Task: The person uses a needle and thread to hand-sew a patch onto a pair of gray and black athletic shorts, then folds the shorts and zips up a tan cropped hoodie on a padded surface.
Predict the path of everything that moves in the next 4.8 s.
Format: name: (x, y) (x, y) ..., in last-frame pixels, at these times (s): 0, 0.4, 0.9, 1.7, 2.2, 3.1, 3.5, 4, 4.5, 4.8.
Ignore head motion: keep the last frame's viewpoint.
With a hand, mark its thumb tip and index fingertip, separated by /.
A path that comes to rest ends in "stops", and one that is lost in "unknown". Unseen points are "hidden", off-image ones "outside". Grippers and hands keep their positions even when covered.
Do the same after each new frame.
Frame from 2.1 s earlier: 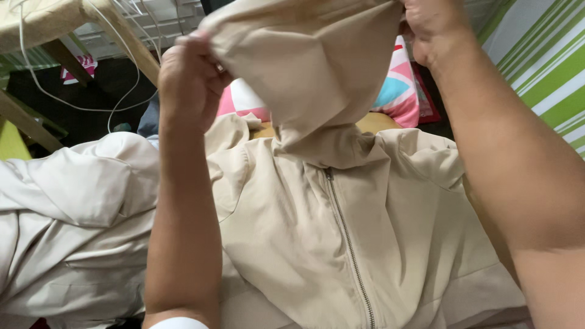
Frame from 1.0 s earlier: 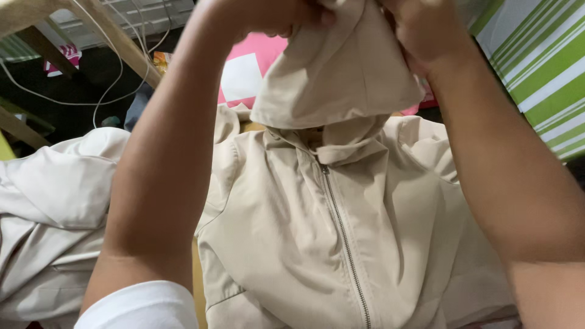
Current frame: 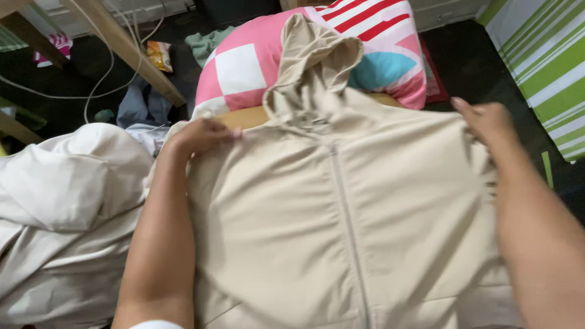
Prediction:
tan cropped zip-up hoodie: (346, 210) (361, 217) (358, 237) (352, 221) (361, 217) (354, 205) (351, 203) (361, 193) (356, 193) (360, 201)
left hand: (239, 134)/(229, 139) (261, 126)/(237, 126) (329, 57)/(322, 52) (269, 115)/(267, 111) (225, 73)/(218, 60) (262, 117)/(258, 115) (344, 182)/(328, 145) (253, 234)/(250, 222) (249, 285)/(260, 259) (242, 274)/(255, 260)
right hand: (452, 109)/(461, 127) (422, 102)/(424, 95) (286, 216)/(279, 181) (304, 131)/(296, 96) (365, 87)/(367, 90) (420, 121)/(425, 124) (420, 120)/(428, 123) (405, 149)/(406, 130) outside/(426, 289) outside/(446, 302)

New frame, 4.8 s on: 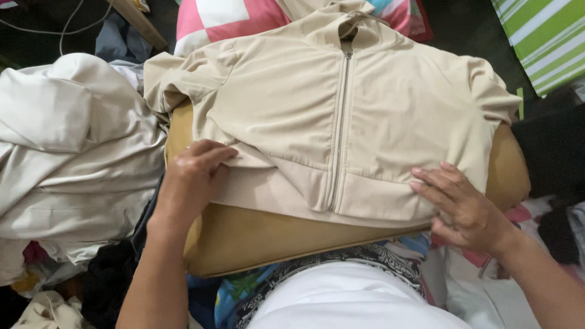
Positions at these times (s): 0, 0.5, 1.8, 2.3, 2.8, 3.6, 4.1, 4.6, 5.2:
tan cropped zip-up hoodie: (340, 114) (349, 128) (336, 124) (339, 126) (323, 109) (304, 8) outside outside outside
left hand: (220, 165)/(233, 151) (179, 178)/(181, 164) (204, 60)/(197, 59) (193, 42)/(180, 34) (203, 158)/(172, 153) (157, 11)/(190, 13) outside outside outside
right hand: (430, 220)/(411, 185) (478, 220)/(468, 206) (520, 75)/(518, 83) (415, 21)/(420, 13) (258, 16)/(268, 12) outside unknown

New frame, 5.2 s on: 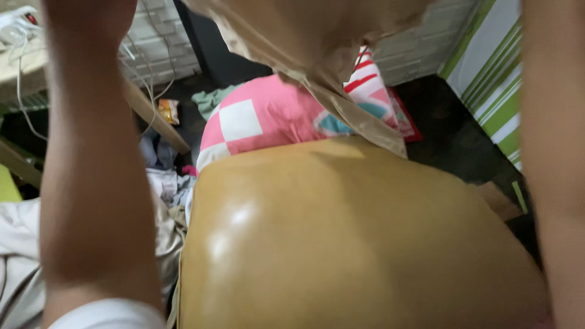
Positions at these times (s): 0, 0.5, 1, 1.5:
tan cropped zip-up hoodie: (315, 37) (336, 175) (344, 215) (346, 222)
left hand: (153, 44)/(167, 43) (221, 224)/(230, 231) (225, 274)/(224, 279) (228, 238)/(224, 248)
right hand: (458, 9)/(446, 18) (451, 172)/(447, 177) (462, 245)/(462, 244) (449, 235)/(464, 238)

